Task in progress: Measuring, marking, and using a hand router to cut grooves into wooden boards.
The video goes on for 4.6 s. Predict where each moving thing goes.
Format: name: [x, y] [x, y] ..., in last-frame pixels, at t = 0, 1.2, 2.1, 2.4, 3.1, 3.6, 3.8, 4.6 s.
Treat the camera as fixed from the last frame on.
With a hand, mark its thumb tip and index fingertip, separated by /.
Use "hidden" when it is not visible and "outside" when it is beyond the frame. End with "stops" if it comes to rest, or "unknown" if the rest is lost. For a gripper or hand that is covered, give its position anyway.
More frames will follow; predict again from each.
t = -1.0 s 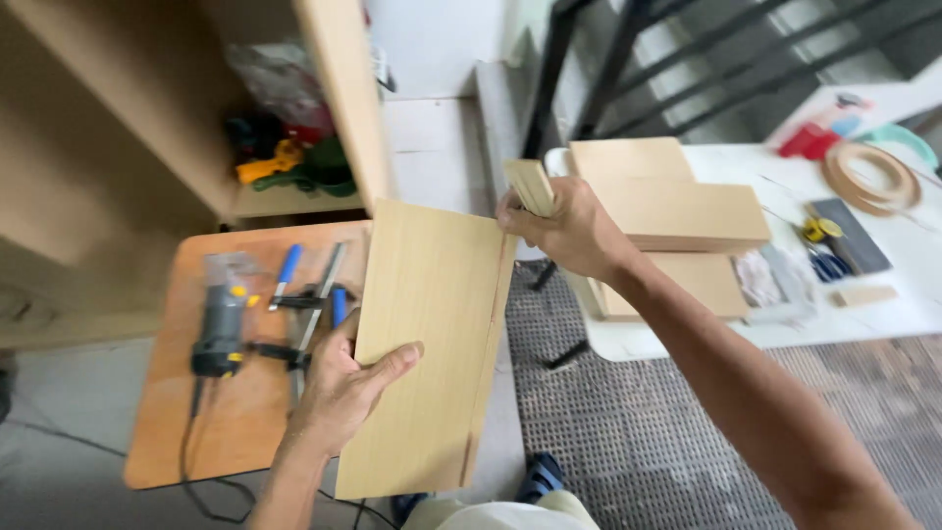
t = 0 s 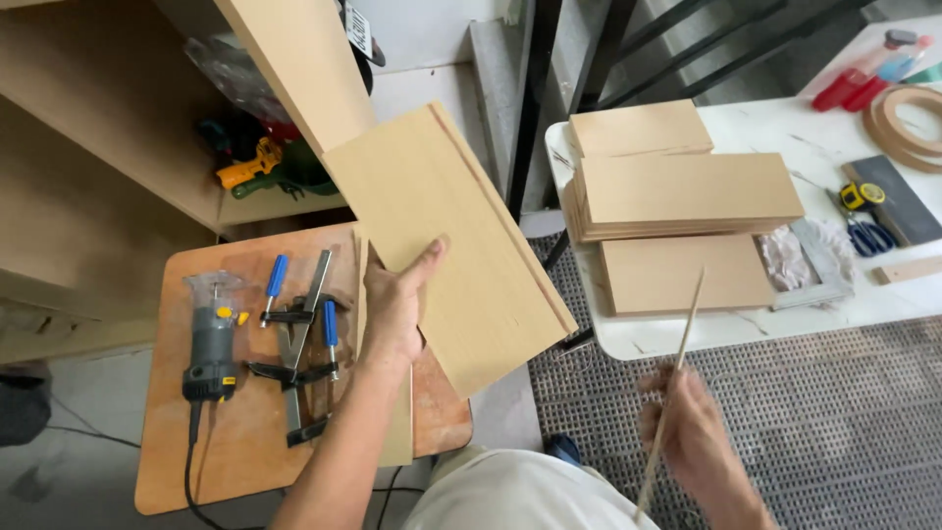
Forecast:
grooved wooden board: [446, 244] [454, 234] [464, 237] [446, 229] [446, 248] [458, 237] [450, 228] [440, 276]
thin pale wooden strip: [671, 395] [540, 241] [548, 232] [519, 206] [493, 224] [526, 214] [520, 218] [499, 255]
left hand: [439, 244]/[424, 224] [464, 240]/[439, 212] [480, 248]/[455, 215] [432, 213]/[413, 184] [421, 242]/[428, 220] [478, 247]/[446, 222] [454, 248]/[433, 217] [440, 261]/[425, 237]
right hand: [687, 371]/[661, 377] [535, 242]/[548, 248] [540, 218]/[557, 231] [582, 256]/[558, 236] [555, 380]/[555, 306] [531, 215]/[532, 211] [526, 226]/[532, 199] [502, 269]/[522, 265]

